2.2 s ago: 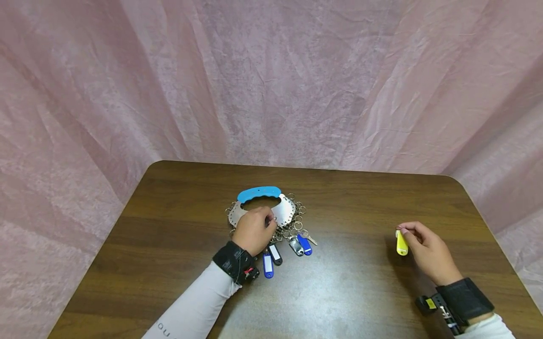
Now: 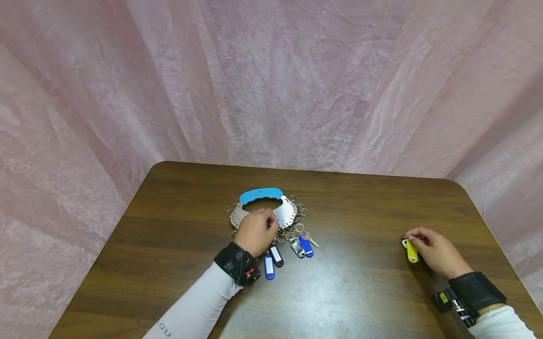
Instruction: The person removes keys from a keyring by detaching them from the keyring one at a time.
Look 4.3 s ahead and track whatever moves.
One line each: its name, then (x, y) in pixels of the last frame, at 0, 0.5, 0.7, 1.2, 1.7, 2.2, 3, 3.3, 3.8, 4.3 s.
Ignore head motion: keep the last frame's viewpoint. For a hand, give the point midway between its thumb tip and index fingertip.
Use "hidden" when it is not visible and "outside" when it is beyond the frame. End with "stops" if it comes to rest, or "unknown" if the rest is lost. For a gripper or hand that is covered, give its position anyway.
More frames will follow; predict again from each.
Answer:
right hand: (404, 236) (403, 236) (404, 237) (403, 236) (404, 233) (407, 229) (382, 225) (369, 225) (351, 226) (331, 230)

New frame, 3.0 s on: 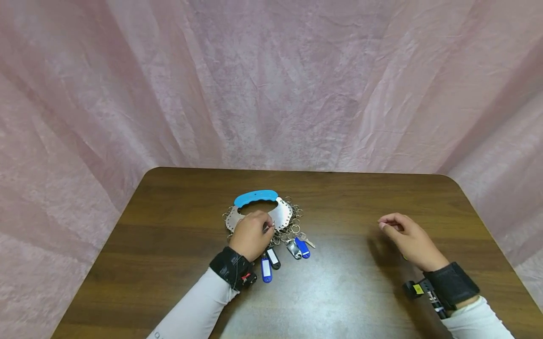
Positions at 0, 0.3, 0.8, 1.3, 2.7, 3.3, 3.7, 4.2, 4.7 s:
right hand: (377, 223) (365, 223) (346, 225) (327, 230) (298, 235) stops

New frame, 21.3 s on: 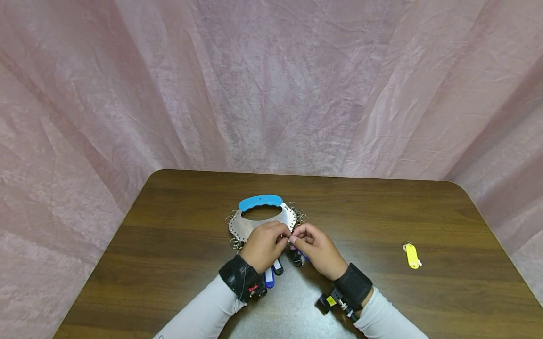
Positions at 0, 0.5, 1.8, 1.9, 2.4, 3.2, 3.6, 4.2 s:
key with blue tag: (301, 254) (300, 252) (304, 253) (304, 253) (302, 253) (302, 248) (292, 248) (293, 248)

